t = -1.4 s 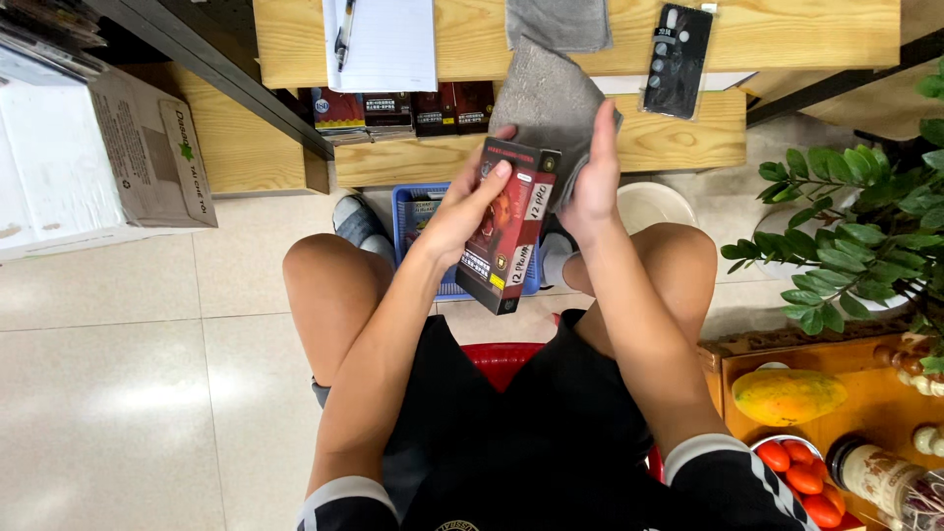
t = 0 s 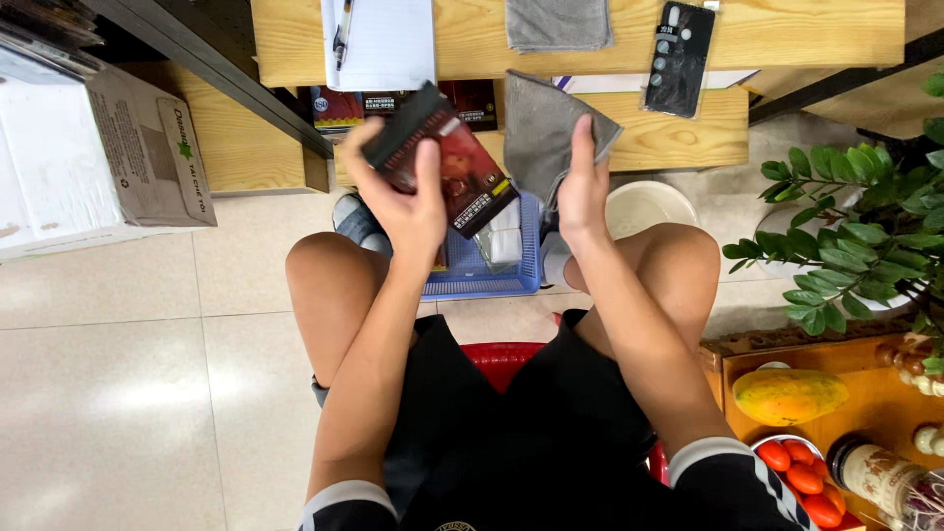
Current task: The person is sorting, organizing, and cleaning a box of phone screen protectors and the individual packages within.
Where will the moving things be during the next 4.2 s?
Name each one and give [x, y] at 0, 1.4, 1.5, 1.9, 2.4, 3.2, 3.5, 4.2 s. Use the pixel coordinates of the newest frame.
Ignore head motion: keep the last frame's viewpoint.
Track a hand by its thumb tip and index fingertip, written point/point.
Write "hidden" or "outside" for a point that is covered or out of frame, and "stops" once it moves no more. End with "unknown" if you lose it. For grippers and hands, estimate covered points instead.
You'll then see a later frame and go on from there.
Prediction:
red and black screen protector box: [440, 162] [366, 144] [388, 147] [418, 155] [436, 166] [451, 173] [452, 176] [458, 158]
gray cleaning cloth: [549, 136] [508, 191] [572, 169] [706, 202] [731, 226] [701, 254] [621, 226] [621, 226]
left hand: [445, 146]/[406, 136] [270, 131]/[280, 137] [281, 133]/[306, 119] [315, 144]/[347, 112] [335, 141]/[372, 113] [359, 138]/[395, 118] [370, 132]/[397, 112] [423, 131]/[417, 103]
right hand: [572, 119]/[566, 114] [524, 168]/[522, 175] [601, 144]/[605, 124] [730, 191]/[745, 227] [737, 226]/[757, 236] [735, 242]/[734, 244] [715, 239]/[720, 229] [473, 183]/[486, 156]

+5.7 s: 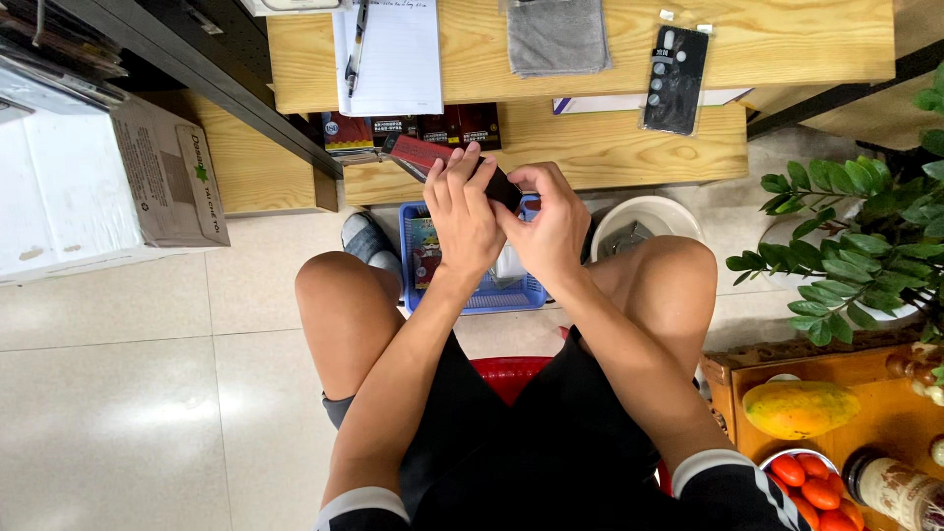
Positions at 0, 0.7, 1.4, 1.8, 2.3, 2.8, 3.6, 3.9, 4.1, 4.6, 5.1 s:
red and black screen protector box: [454, 171] [464, 161] [506, 189] [509, 168] [471, 171] [445, 200] [443, 193] [438, 194] [443, 194] [459, 186] [486, 192]
left hand: [479, 197]/[492, 157] [485, 182]/[510, 156] [528, 225]/[481, 135] [476, 163]/[462, 115] [493, 200]/[449, 121] [486, 231]/[506, 157] [476, 230]/[509, 169] [469, 229]/[497, 158] [475, 228]/[488, 150] [483, 227]/[482, 141] [501, 228]/[487, 147]
right hand: [492, 200]/[512, 177] [501, 203]/[524, 193] [522, 196]/[521, 143] [498, 196]/[512, 151] [537, 172]/[513, 154] [513, 208]/[516, 175] [513, 214]/[522, 183] [518, 211]/[519, 182] [505, 206]/[513, 164] [529, 175]/[514, 148] [520, 179]/[505, 180]

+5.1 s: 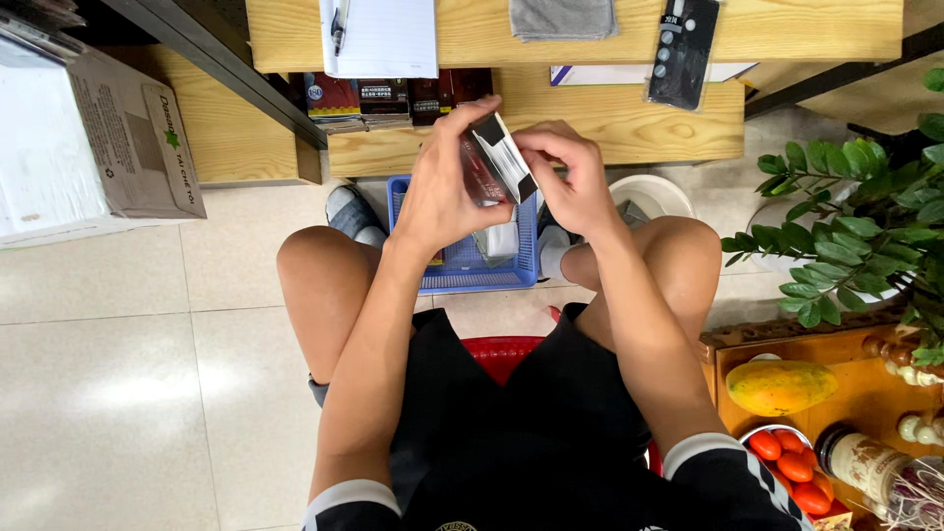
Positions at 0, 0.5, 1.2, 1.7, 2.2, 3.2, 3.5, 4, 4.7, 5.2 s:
red and black screen protector box: [490, 162] [484, 156] [482, 149] [487, 143] [482, 156] [494, 110] [474, 102] [444, 97] [449, 102] [486, 104]
stack of white screen protector sleeves: [504, 159] [513, 156] [488, 143] [495, 138] [514, 153] hidden hidden [521, 161] hidden hidden
left hand: [504, 202]/[493, 113] [516, 187]/[519, 165] [517, 189]/[469, 85] [517, 185]/[471, 77] [506, 196]/[498, 108] [543, 201]/[482, 94] [540, 192]/[490, 110] [519, 179]/[487, 138] [523, 182]/[495, 143] [533, 192]/[482, 112]
right hand: [525, 150]/[509, 150] [523, 158]/[521, 146] [515, 179]/[509, 146] [513, 179]/[515, 141] [491, 180]/[511, 108] [535, 116]/[507, 119] [530, 122]/[493, 122] [520, 126]/[507, 123] [524, 128]/[507, 120] [531, 131]/[511, 115]

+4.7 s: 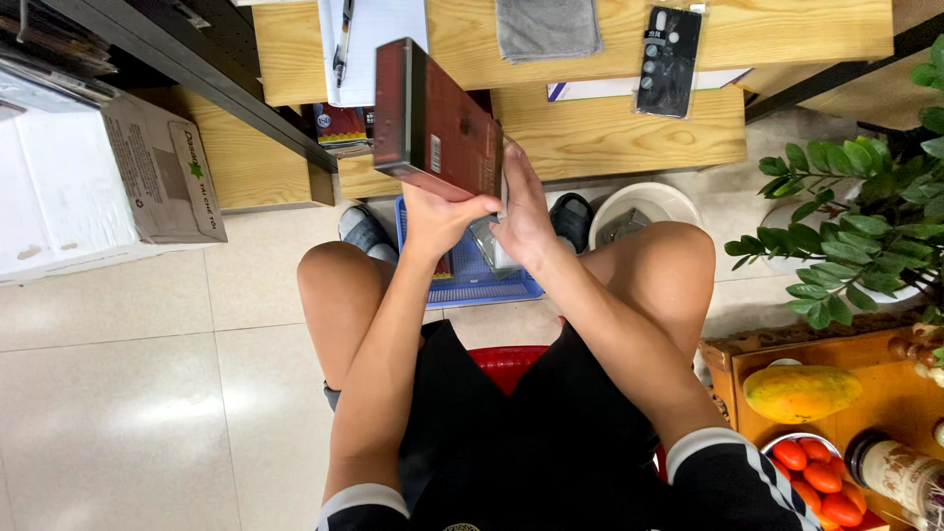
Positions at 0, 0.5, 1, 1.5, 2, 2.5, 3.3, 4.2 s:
red and black screen protector box: [440, 125] [474, 125] [261, 118] [355, 149] [507, 228] [479, 245] [464, 254] [464, 254]
stack of white screen protector sleeves: hidden hidden [469, 162] [613, 104] [631, 90] [601, 91] [497, 143] [476, 149]
left hand: [512, 196]/[483, 161] [520, 205]/[469, 133] [324, 157]/[298, 119] [276, 162]/[349, 107] [532, 234]/[492, 224] [511, 260]/[458, 241] [546, 200]/[502, 96] [528, 201]/[493, 115]
right hand: [512, 145]/[497, 138] [520, 148]/[502, 134] [505, 152]/[509, 151] [594, 128]/[583, 127] [656, 98]/[624, 95] [643, 96]/[631, 92] [539, 142]/[496, 142] [525, 145]/[488, 146]

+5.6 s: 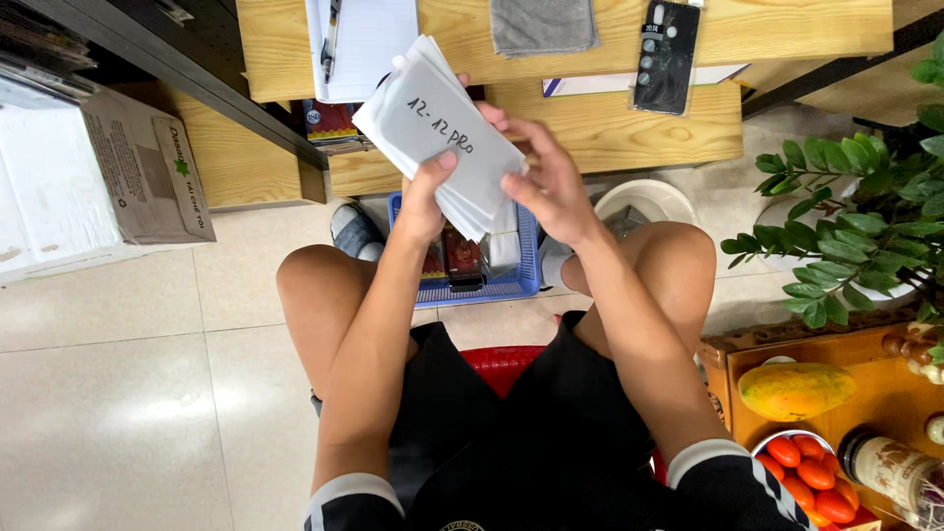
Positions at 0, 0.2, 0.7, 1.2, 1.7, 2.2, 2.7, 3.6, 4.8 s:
stack of white screen protector sleeves: [440, 139] [442, 137] [468, 132] [472, 118] [474, 122] [474, 111] [472, 109] [467, 100] [489, 107]
left hand: [456, 156]/[457, 78] [444, 160]/[458, 84] [489, 135]/[464, 109] [462, 117]/[447, 103] [438, 122]/[436, 105] [423, 106]/[420, 85] [409, 118]/[421, 87] [397, 102]/[396, 79] [425, 130]/[424, 92]
right hand: [505, 171]/[505, 120] [471, 201]/[473, 191] [492, 164]/[508, 172] [534, 133]/[533, 141] [495, 159]/[510, 151] [512, 150]/[516, 142] [515, 155]/[515, 135] [523, 149]/[525, 129] [538, 147]/[542, 127]

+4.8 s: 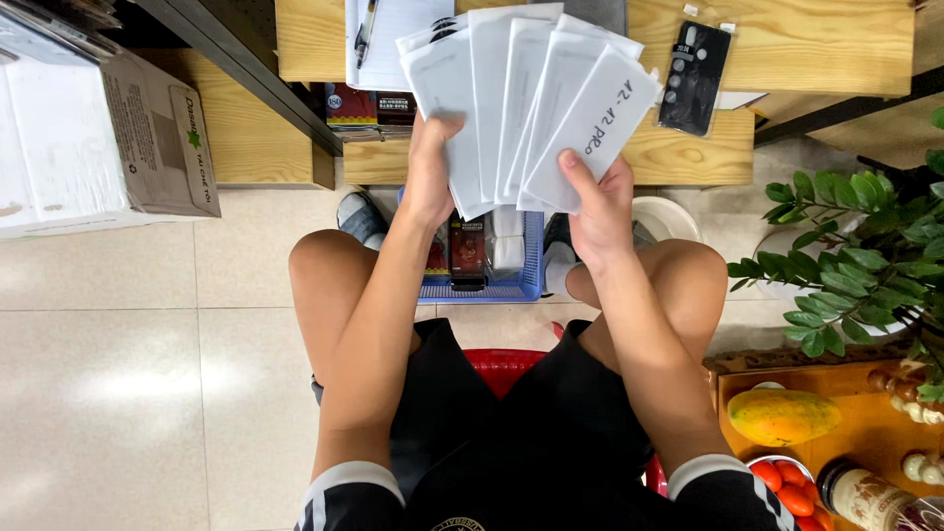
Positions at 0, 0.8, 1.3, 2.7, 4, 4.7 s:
stack of white screen protector sleeves: [524, 109] [539, 104] [508, 111] [508, 101] [473, 185] [558, 100]
left hand: [458, 125]/[459, 87] [464, 103]/[472, 111] [477, 100]/[472, 90] [440, 88]/[457, 94] [432, 85]/[424, 95] [478, 98]/[488, 86]
right hand: [569, 154]/[573, 134] [570, 139]/[584, 131] [543, 162]/[545, 134] [561, 150]/[566, 126] [520, 230]/[508, 235] [605, 140]/[627, 110]

